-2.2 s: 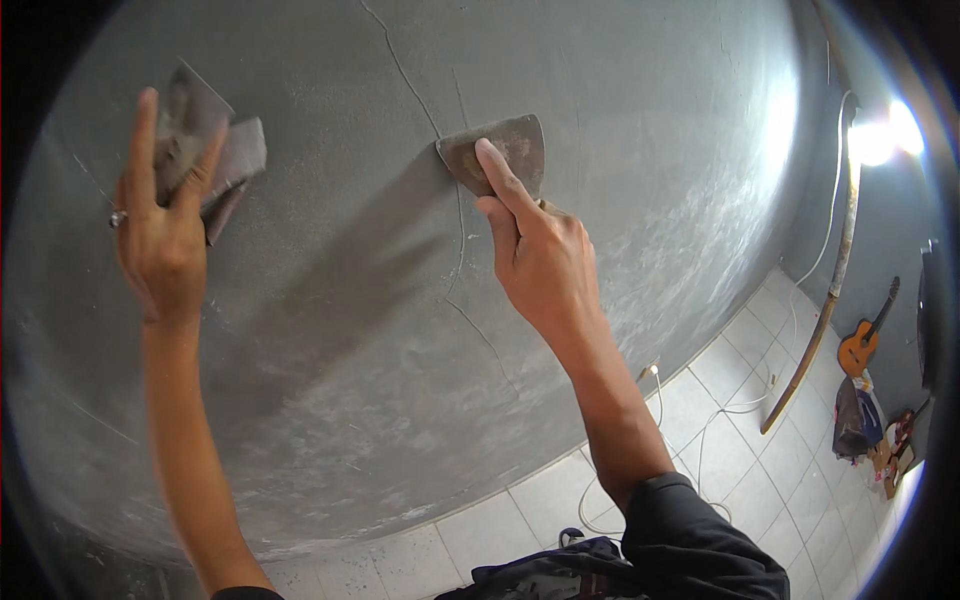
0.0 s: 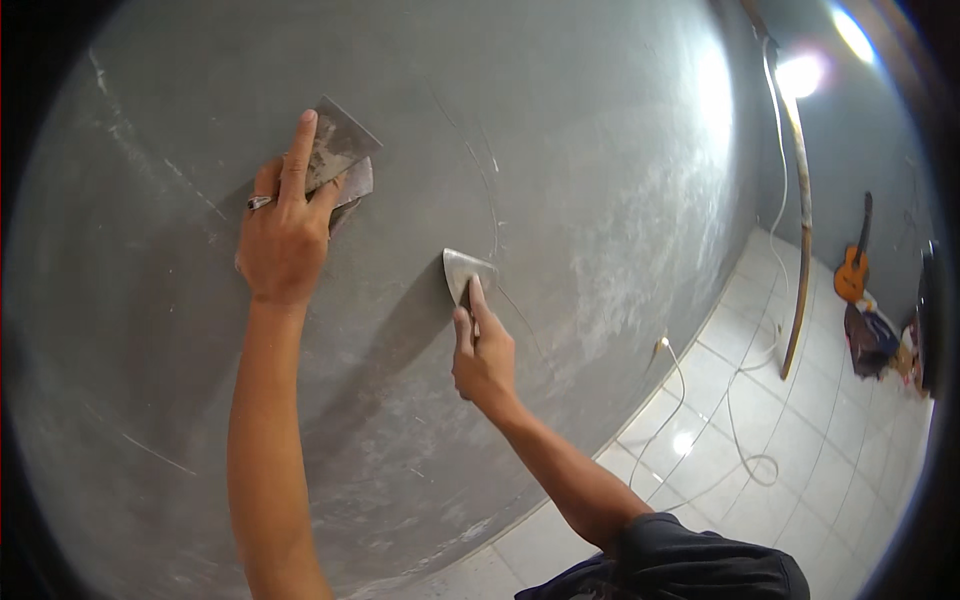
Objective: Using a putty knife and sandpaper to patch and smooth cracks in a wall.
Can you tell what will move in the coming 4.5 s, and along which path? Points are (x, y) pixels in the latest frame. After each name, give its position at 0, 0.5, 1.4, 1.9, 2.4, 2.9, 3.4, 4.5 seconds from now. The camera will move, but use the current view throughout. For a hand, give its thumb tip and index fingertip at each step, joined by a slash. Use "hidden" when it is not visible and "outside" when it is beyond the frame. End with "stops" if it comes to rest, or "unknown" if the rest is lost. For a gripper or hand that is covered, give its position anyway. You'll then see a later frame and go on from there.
wide dark putty knife with rounded shoulders: (473, 288) (501, 202) (511, 246) (499, 232) (481, 184) (570, 366) (625, 462) (541, 503)
narrow steel putty knife with wooden handle: (327, 154) (339, 147) (348, 157) (334, 164) (345, 165) (334, 177) (545, 502) (590, 495)
sandpaper sheet with blue-printed backing: (354, 183) (361, 180) (369, 190) (359, 200) (369, 200) (354, 212) (554, 485) (576, 474)
left hand: (321, 183)/(323, 191) (328, 182)/(333, 186) (339, 183)/(336, 197) (326, 189)/(328, 197) (331, 192)/(332, 203) (325, 213)/(329, 194) (539, 501)/(544, 501) (535, 494)/(547, 486)
right hand: (461, 317)/(474, 285) (487, 222)/(491, 206) (502, 264)/(512, 211) (498, 258)/(502, 201) (470, 209)/(480, 152) (571, 383)/(573, 343) (621, 477)/(618, 462) (573, 497)/(566, 498)

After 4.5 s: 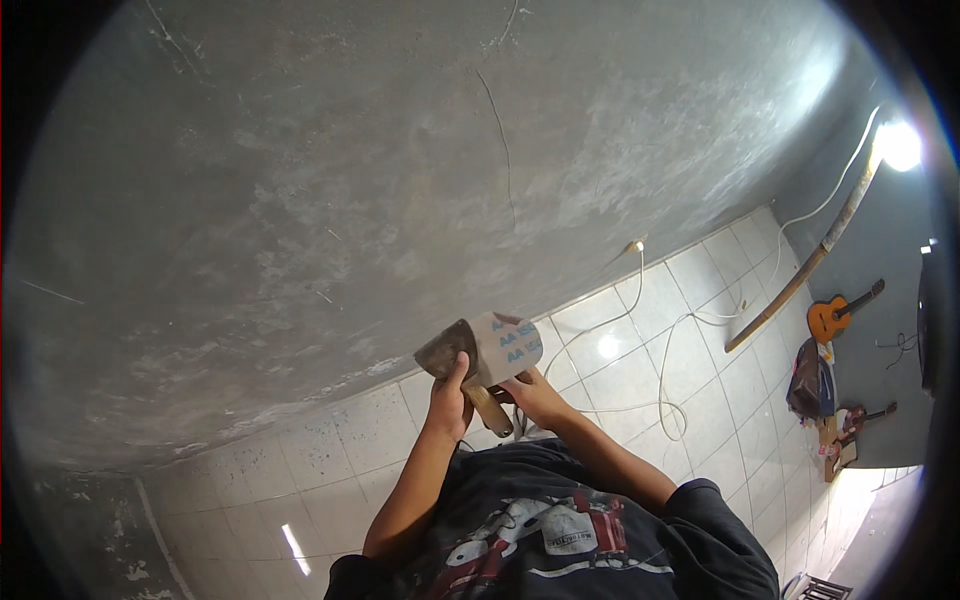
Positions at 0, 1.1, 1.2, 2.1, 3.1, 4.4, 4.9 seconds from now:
wide dark putty knife with rounded shoulders: (459, 364) (320, 420) (314, 414) (348, 356) (368, 344) (376, 341) (378, 347)
narrow steel putty knife with wooden handle: (514, 375) (556, 148) (568, 100) (579, 5) outside outside outside
sandpaper sheet with blue-printed backing: (507, 345) (351, 394) (349, 390) (386, 338) (421, 342) (428, 344) (429, 348)
left hand: (456, 353)/(471, 346) (329, 412)/(326, 407) (325, 407)/(322, 401) (360, 353)/(352, 346) (372, 346)/(378, 345) stops
right hand: (495, 371)/(487, 368) (552, 183)/(556, 133) (564, 133)/(570, 76) (570, 32)/outside (567, 21)/outside (569, 6)/outside (574, 2)/outside

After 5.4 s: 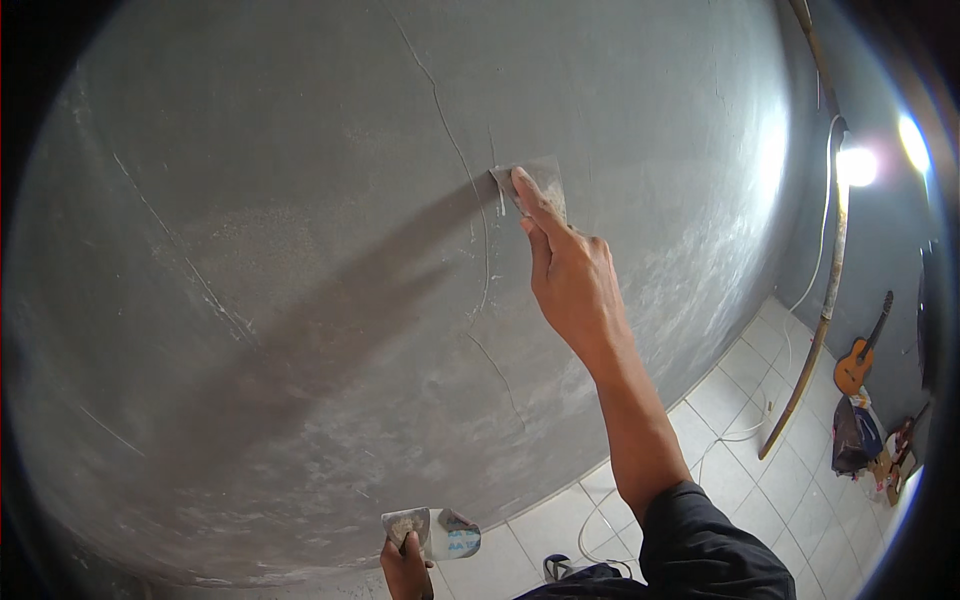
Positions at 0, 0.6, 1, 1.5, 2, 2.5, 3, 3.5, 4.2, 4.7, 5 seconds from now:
wide dark putty knife with rounded shoulders: (408, 534) (411, 532) (405, 533) (405, 532) (399, 531) (386, 540) (395, 537) (379, 553) (387, 547) stops
narrow steel putty knife with wooden handle: (537, 198) (537, 196) (531, 175) (529, 148) (534, 179) (543, 242) (547, 263) (554, 294) (529, 261) (530, 256) (626, 144)
sandpaper sheet with blue-printed backing: (453, 534) (456, 533) (450, 534) (451, 534) (446, 532) (431, 539) (439, 532) (421, 548) (432, 543) stops
left hand: (412, 534)/(415, 534) (413, 533)/(414, 533) (409, 535)/(411, 534) (408, 535)/(411, 535) (403, 536)/(406, 535) (390, 545)/(394, 543) (400, 544)/(400, 539) (383, 556)/(387, 553) (392, 548)/(396, 545) stops
right hand: (536, 232)/(520, 184) (532, 221)/(517, 173) (532, 207)/(518, 159) (531, 190)/(516, 143) (539, 201)/(521, 146) (537, 260)/(525, 210) (552, 294)/(538, 246) (547, 322)/(540, 277) (523, 289)/(513, 241) (524, 277)/(514, 226) (592, 184)/(631, 116)

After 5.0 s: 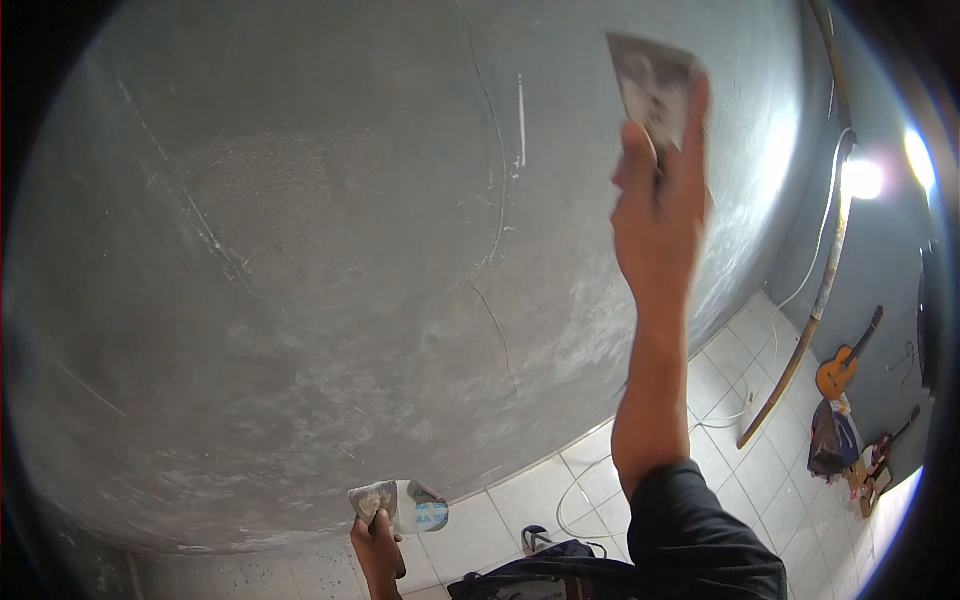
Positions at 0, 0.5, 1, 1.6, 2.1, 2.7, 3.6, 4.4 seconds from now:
wide dark putty knife with rounded shoulders: (375, 507) (376, 518) (220, 335) (415, 203) (416, 206) (418, 205) hidden (419, 202)
narrow steel putty knife with wooden handle: (657, 112) (551, 211) (532, 219) (533, 206) (534, 205) (536, 193) (532, 185) (529, 135)
sandpaper sheet with blue-printed backing: (423, 508) (421, 515) (214, 251) (446, 155) (447, 158) (450, 158) hidden (452, 152)
left hand: (382, 512)/(385, 512) (381, 521)/(385, 521) (206, 325)/(177, 274) (401, 165)/(441, 118) (391, 165)/(440, 121) (403, 164)/(441, 123) unknown
right hand: (619, 146)/(664, 88) (554, 250)/(538, 199) (523, 242)/(512, 197) (517, 232)/(507, 179) (523, 235)/(512, 184) (527, 230)/(514, 178) (520, 221)/(509, 168) (524, 181)/(510, 124)

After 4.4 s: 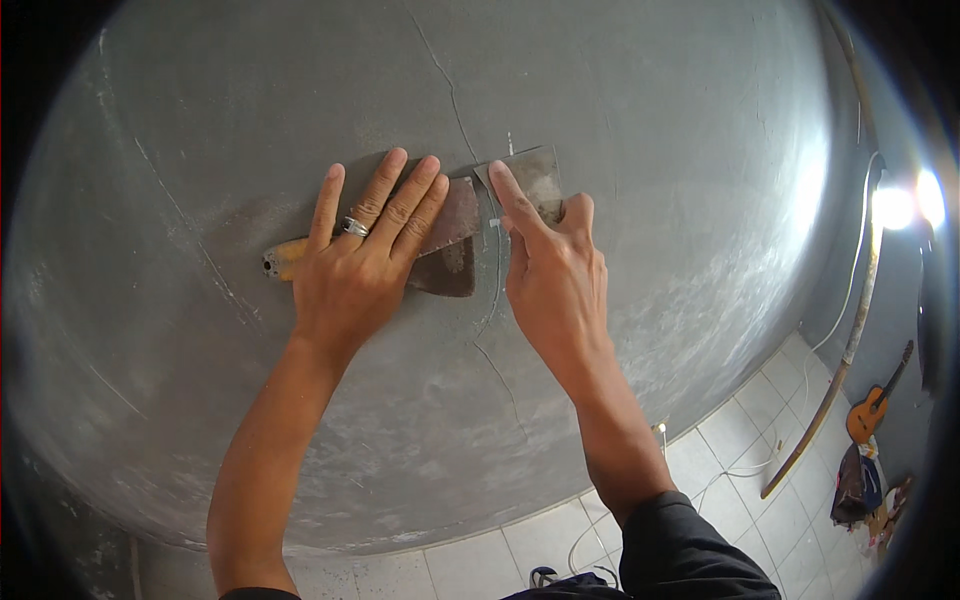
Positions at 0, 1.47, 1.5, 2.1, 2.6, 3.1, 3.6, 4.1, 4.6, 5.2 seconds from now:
wide dark putty knife with rounded shoulders: (417, 265) (427, 269) (429, 270) (432, 272) (440, 275) (426, 367) (373, 442) (442, 496) (435, 512) (456, 513)
narrow steel putty knife with wooden handle: (528, 195) (525, 151) (523, 136) (518, 157) (488, 0) (503, 60) (506, 280) (483, 491) (479, 536) (484, 537)
sandpaper sheet with blue-printed backing: (450, 216) (461, 224) (463, 222) (465, 230) (473, 230) (467, 330) (424, 436) (465, 496) (458, 512) (496, 514)
left hand: (403, 228)/(445, 186) (432, 235)/(464, 200) (430, 236)/(461, 200) (424, 236)/(457, 197) (434, 242)/(465, 203) (422, 324)/(457, 288) (397, 446)/(394, 425) (460, 511)/(480, 496) (451, 501)/(466, 499) (471, 512)/(475, 509)
right hand: (525, 242)/(507, 185) (524, 190)/(500, 125) (525, 187)/(499, 123) (510, 171)/(490, 116) (472, 20)/outside (492, 65)/(467, 21) (506, 294)/(491, 253) (481, 491)/(474, 463) (482, 527)/(490, 497) (502, 516)/(508, 486)

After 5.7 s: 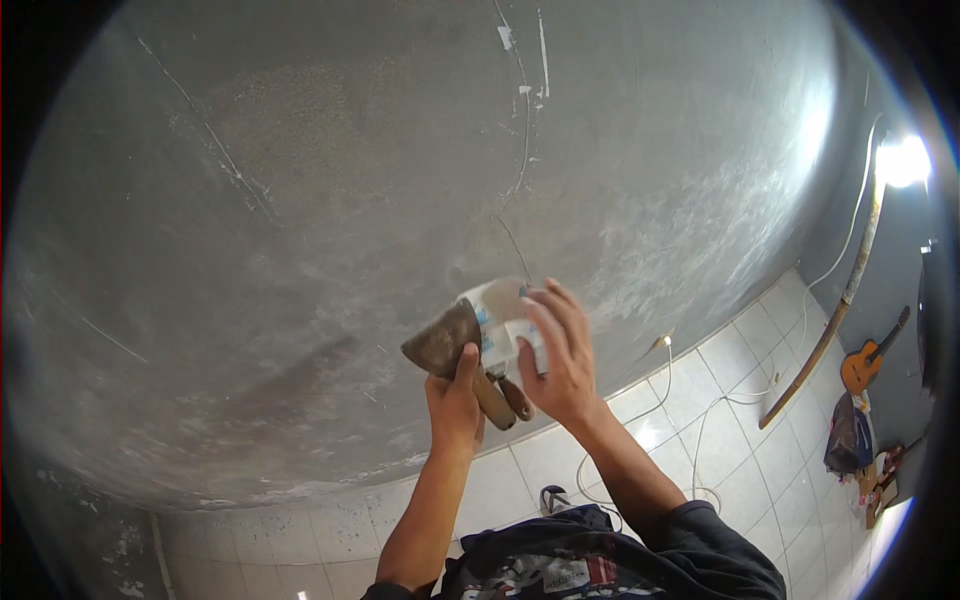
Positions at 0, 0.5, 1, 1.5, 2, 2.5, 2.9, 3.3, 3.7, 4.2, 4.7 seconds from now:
wide dark putty knife with rounded shoulders: (456, 351) (461, 360) (429, 373) (342, 380) (320, 384) (307, 316) (471, 449) (488, 487) (409, 422) (407, 326) (435, 295)
narrow steel putty knife with wooden handle: (498, 367) (496, 385) (467, 398) (395, 387) (377, 391) (364, 320) (505, 466) (518, 463) (432, 376) (431, 267) (456, 268)
sandpaper sheet with blue-printed backing: (506, 318) (499, 345) (463, 364) (613, 149) (493, 42) (504, 183) (501, 136) outside (479, 172) (585, 12) (515, 58)
left hand: (471, 349)/(474, 341) (473, 355)/(478, 349) (443, 374)/(448, 366) (358, 376)/(365, 357) (336, 381)/(332, 357) (334, 323)/(328, 292) (481, 447)/(496, 434) (510, 508)/(537, 498) (442, 434)/(431, 404) (419, 331)/(403, 298) (448, 313)/(448, 328)
right hand: (537, 338)/(542, 293) (487, 397)/(507, 315) (492, 397)/(472, 352) (580, 195)/(583, 151) (507, 88)/(503, 45) (524, 183)/(513, 148) (528, 147)/(517, 113) outside (530, 156)/(487, 129) (594, 56)/(576, 15) (570, 90)/(548, 45)

